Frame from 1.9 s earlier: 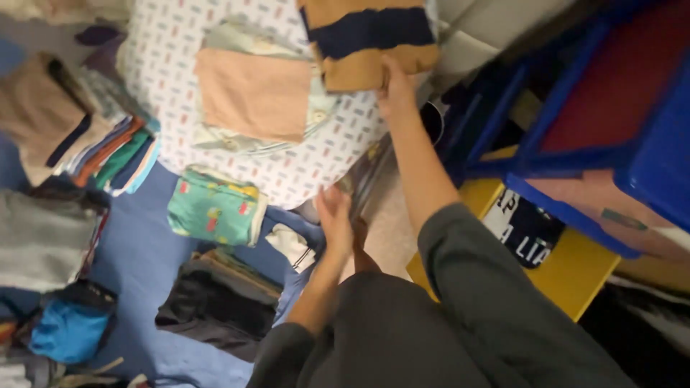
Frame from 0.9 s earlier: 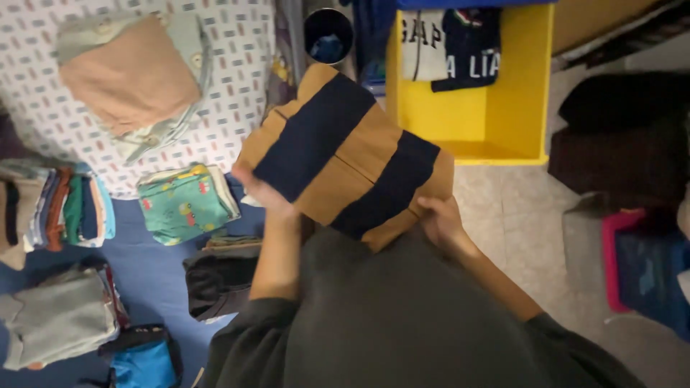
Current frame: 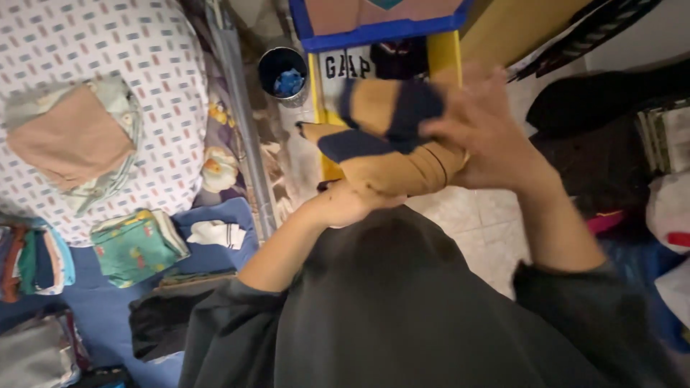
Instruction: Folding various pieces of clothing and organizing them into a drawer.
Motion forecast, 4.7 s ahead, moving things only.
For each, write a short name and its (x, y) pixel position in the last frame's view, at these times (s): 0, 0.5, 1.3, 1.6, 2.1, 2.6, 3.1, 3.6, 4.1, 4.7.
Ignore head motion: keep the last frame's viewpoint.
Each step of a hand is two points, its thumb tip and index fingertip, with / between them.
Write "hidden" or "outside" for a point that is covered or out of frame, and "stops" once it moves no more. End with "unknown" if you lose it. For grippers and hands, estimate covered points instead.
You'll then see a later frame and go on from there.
mustard and navy striped sweater: (388, 140) (409, 129) (382, 132) (391, 136) (378, 138) (385, 128) (384, 126) (381, 133) (379, 142) (379, 142)
left hand: (389, 205)/(401, 200) (389, 111)/(385, 100) (337, 155)/(336, 149) (338, 157)/(339, 157) (373, 118)/(342, 105) (371, 158)/(362, 120) (372, 147)/(357, 111) (375, 146)/(378, 121) (363, 163)/(349, 130) (377, 160)/(351, 134)
right hand: (432, 170)/(441, 102) (425, 141)/(413, 129) (430, 129)/(428, 120) (423, 147)/(423, 132) (419, 151)/(418, 144) (399, 150)/(411, 102) (410, 154)/(410, 107) (396, 152)/(393, 113) (388, 149)/(405, 116) (399, 135)/(409, 117)

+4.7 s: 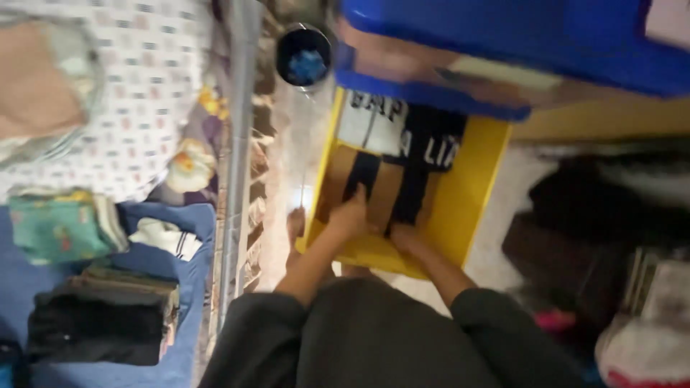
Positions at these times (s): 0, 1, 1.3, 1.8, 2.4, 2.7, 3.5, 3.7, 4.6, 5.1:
stack of black, grey and pink folded clothes: (102, 321) (159, 300) (144, 310) (128, 305) (350, 289) (422, 223) (367, 190) stops
left hand: (376, 226)/(359, 183) (132, 359)/(163, 319) (102, 371)/(125, 332) (78, 336)/(86, 316) (311, 266)/(330, 247) (387, 211)/(398, 202) (369, 222)/(362, 199) (363, 217)/(357, 195) (357, 273)/(316, 231) (178, 377)/outside
right hand: (409, 211)/(426, 195) (82, 387)/(36, 373) (74, 373)/(31, 350) (71, 334)/(56, 298) (338, 308)/(370, 271) (424, 234)/(471, 220) (380, 192)/(393, 189) (368, 204)/(364, 205) (377, 202)/(398, 181) (192, 303)/(187, 266)

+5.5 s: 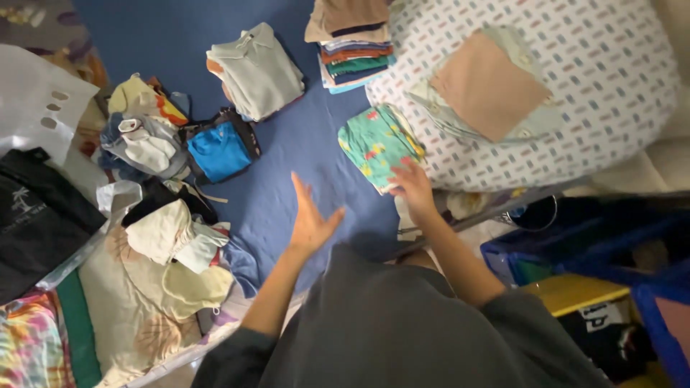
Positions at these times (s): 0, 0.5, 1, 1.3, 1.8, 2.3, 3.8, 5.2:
stack of black, grey and pink folded clothes: hidden hidden hidden hidden hidden hidden (544, 316) (555, 300)
stack of colorful folded shirts with tan top: (350, 34) (349, 23) (336, 24) (337, 34) (281, 176) (295, 179) (294, 159) (294, 159)
folded polka-dot and light blue cloths: hidden outside outside outside outside outside (621, 352) (607, 324)
left hand: (343, 212)/(291, 179) outside outside (363, 34)/outside (329, 159)/(276, 138) (362, 184)/(313, 166) (511, 368)/(513, 368) (503, 312)/(505, 309)
right hand: (401, 175)/(404, 161) (350, 96)/(360, 85) (357, 57)/(355, 55) (372, 37)/(354, 35) (325, 151)/(312, 159) (351, 75)/(355, 83) (532, 321)/(516, 320) (539, 299)/(520, 292)

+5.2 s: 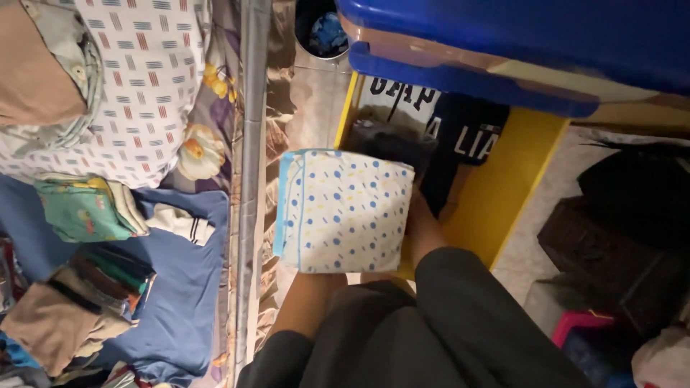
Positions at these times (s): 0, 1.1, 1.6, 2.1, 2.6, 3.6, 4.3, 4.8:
stack of black, grey and pink folded clothes: (390, 145) (166, 323) (139, 370) (132, 371) stops
folded polka-dot and light blue cloths: (345, 212) (265, 360) outside (242, 381) (275, 262) (392, 156) (373, 141) (382, 196)
left hand: (284, 285)/(303, 261) outside outside outside (139, 373)/(154, 345) (368, 157)/(357, 143) (349, 210)/(362, 203) (315, 211)/(348, 195)
right hand: (385, 153)/(381, 153) (118, 334)/(141, 336) (109, 365)/(131, 373) outside outside/(240, 361) (448, 198)/(456, 183) (388, 176)/(381, 170) (444, 254)/(438, 243)

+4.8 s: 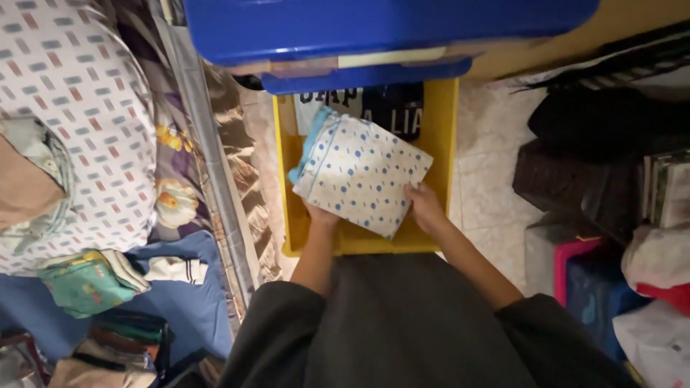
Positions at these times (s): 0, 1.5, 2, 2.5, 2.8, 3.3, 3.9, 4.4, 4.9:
left hand: (298, 184)/(320, 165) (327, 197)/(320, 196) (336, 205)/(331, 196) (324, 194)/(315, 185) (312, 189)/(300, 177) (368, 207)/(360, 163) (363, 198)/(341, 154) (357, 202)/(321, 160) (324, 152)/(319, 144)
right hand: (406, 184)/(402, 179) (380, 177)/(382, 175) (412, 180)/(420, 167) (414, 171)/(412, 170) (410, 178)/(413, 161) (398, 181)/(398, 158) (393, 189)/(399, 152) (390, 179)/(391, 147) (395, 187)/(387, 150)

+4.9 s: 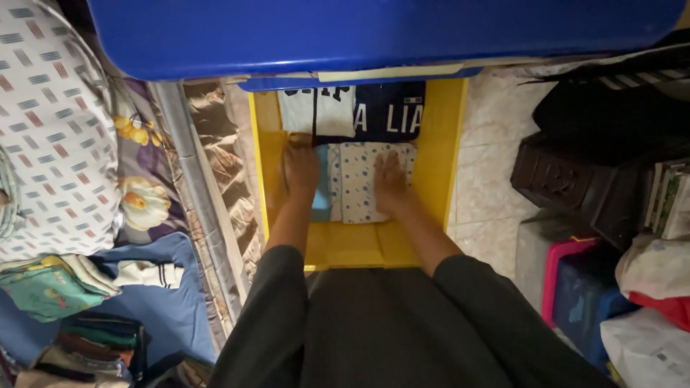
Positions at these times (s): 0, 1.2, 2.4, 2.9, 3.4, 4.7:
folded polka-dot and light blue cloths: (350, 182) (350, 184) (362, 197) stops
light grey GAP hoodie: (317, 111) (317, 111) (318, 127) (314, 123) (284, 122) outside
left hand: (312, 153)/(307, 144) (326, 192)/(318, 171) (316, 129)/(320, 127) (300, 130)/(304, 136) (323, 131)/(296, 120) outside
right hand: (388, 198)/(381, 156) (362, 213)/(390, 163) (356, 117)/(363, 107) (352, 85)/(362, 85) (296, 121)/(292, 85) outside

